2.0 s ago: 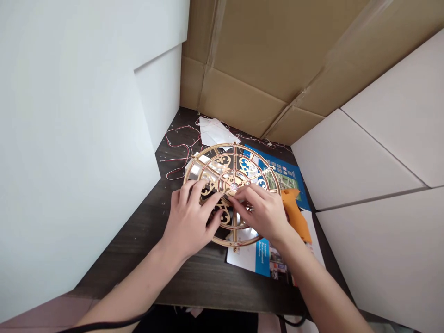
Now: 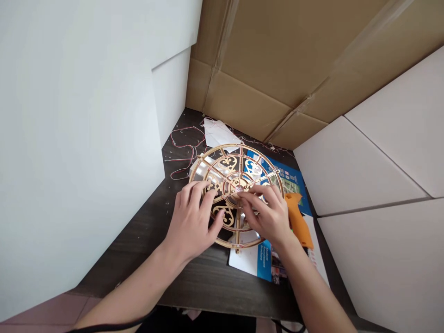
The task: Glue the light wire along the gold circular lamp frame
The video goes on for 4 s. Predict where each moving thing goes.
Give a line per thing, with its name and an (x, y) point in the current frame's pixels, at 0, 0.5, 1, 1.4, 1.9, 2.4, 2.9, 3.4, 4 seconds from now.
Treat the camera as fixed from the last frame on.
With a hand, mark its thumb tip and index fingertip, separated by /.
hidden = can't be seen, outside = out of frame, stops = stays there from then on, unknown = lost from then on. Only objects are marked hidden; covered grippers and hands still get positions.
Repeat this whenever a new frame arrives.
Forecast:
left hand: (220, 208)/(218, 193) (219, 208)/(216, 193) (220, 207)/(217, 194) (220, 209)/(222, 197) (225, 211)/(225, 199) (225, 210)/(224, 198) (225, 210)/(227, 196) (222, 209)/(227, 197) (208, 191)/(194, 173)
right hand: (246, 198)/(241, 195) (241, 200)/(234, 195) (233, 199)/(229, 195) (232, 197)/(228, 195) (244, 192)/(236, 193) (237, 194)/(231, 195) (244, 198)/(236, 194) (287, 203)/(292, 199) (293, 212)/(281, 203)

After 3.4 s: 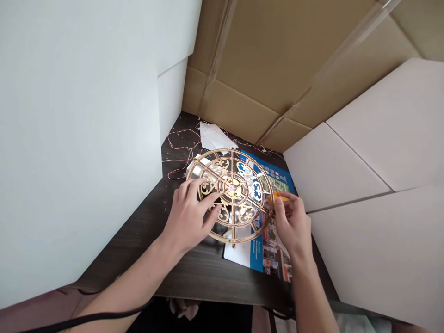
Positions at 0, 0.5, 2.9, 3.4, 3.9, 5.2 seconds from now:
gold circular lamp frame: (232, 189) (234, 185) (267, 194) (269, 194) (259, 180) (258, 175)
left hand: (217, 204)/(222, 194) (205, 187)/(191, 171) (243, 191)/(237, 189) (241, 190)/(241, 186) (235, 183)/(236, 179) (234, 185)/(233, 177)
right hand: (276, 198)/(280, 195) (280, 204)/(270, 199) unknown

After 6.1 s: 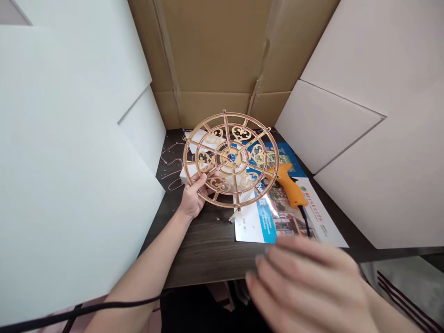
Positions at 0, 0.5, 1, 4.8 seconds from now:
gold circular lamp frame: (231, 158) (226, 150) (224, 149) (222, 169)

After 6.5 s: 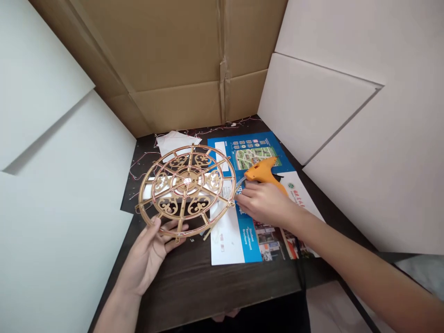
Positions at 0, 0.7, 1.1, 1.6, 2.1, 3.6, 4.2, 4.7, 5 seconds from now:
gold circular lamp frame: (187, 183) (153, 144) (150, 150) (153, 152) (156, 153) (173, 155) (166, 154) (167, 154) (170, 153)
thin wooden stick: (222, 214) (216, 230) (211, 216) (212, 225) (220, 210) (232, 196) (229, 196) (234, 191) (231, 197)
left hand: (165, 218)/(171, 212) (162, 188)/(146, 163) (158, 193)/(145, 171) (161, 194)/(144, 174) (164, 192)/(147, 173) (173, 194)/(160, 172) (167, 192)/(154, 172) (168, 193)/(154, 172) (171, 196)/(158, 173)
right hand: (240, 199)/(244, 202) (224, 212)/(221, 215) (210, 222)/(207, 231) (200, 253)/(208, 245) (212, 223)/(216, 222) (250, 182)/(242, 208) (257, 171)/(260, 200) (257, 185)/(244, 206) (249, 197)/(235, 212)

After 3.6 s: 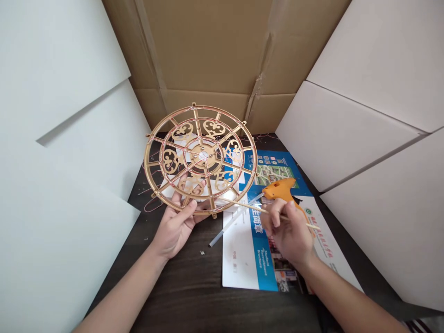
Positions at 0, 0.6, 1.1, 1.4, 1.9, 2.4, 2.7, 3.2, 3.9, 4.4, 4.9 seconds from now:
gold circular lamp frame: (201, 157) (194, 155) (195, 155) (200, 154) (202, 154) (204, 156) (210, 156) (214, 157) (219, 163) (217, 161) (214, 159)
thin wooden stick: (269, 213) (263, 212) (278, 209) (271, 214) (267, 206) (270, 207) (266, 218) (272, 230) (284, 241) (284, 225) (281, 207)
left hand: (198, 198)/(184, 172) (193, 195)/(178, 170) (193, 197)/(178, 171) (197, 200)/(182, 172) (198, 201)/(182, 173) (199, 201)/(184, 173) (200, 205)/(187, 173) (201, 208)/(191, 175) (207, 207)/(196, 175) (206, 204)/(193, 174) (203, 202)/(190, 173)
right hand: (290, 202)/(276, 228) (297, 191)/(294, 222) (307, 207)/(282, 227) (295, 218)/(268, 231) (290, 200)/(270, 220) (299, 199)/(275, 221) (288, 211)/(262, 228) (299, 231)/(273, 248) (314, 243)/(300, 260) (312, 223)/(297, 247) (312, 194)/(299, 227)

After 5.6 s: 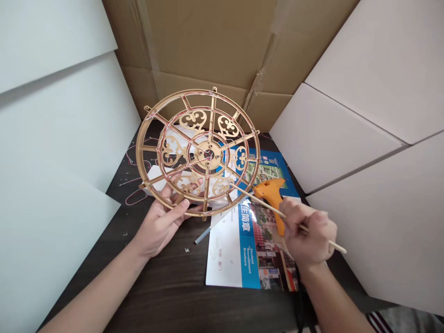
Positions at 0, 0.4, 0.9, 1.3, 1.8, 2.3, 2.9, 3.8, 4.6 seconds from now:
thin wooden stick: (284, 216) (284, 214) (291, 214) (292, 203) (281, 208) (282, 208) (278, 199) (293, 199) (283, 210)
right hand: (319, 210)/(295, 238) (315, 207)/(288, 225) (307, 210)/(304, 213) (322, 197)/(316, 198) (320, 220)/(289, 222) (313, 213)/(286, 222) (302, 202)/(283, 210) (322, 197)/(286, 205) (304, 206)/(278, 217)

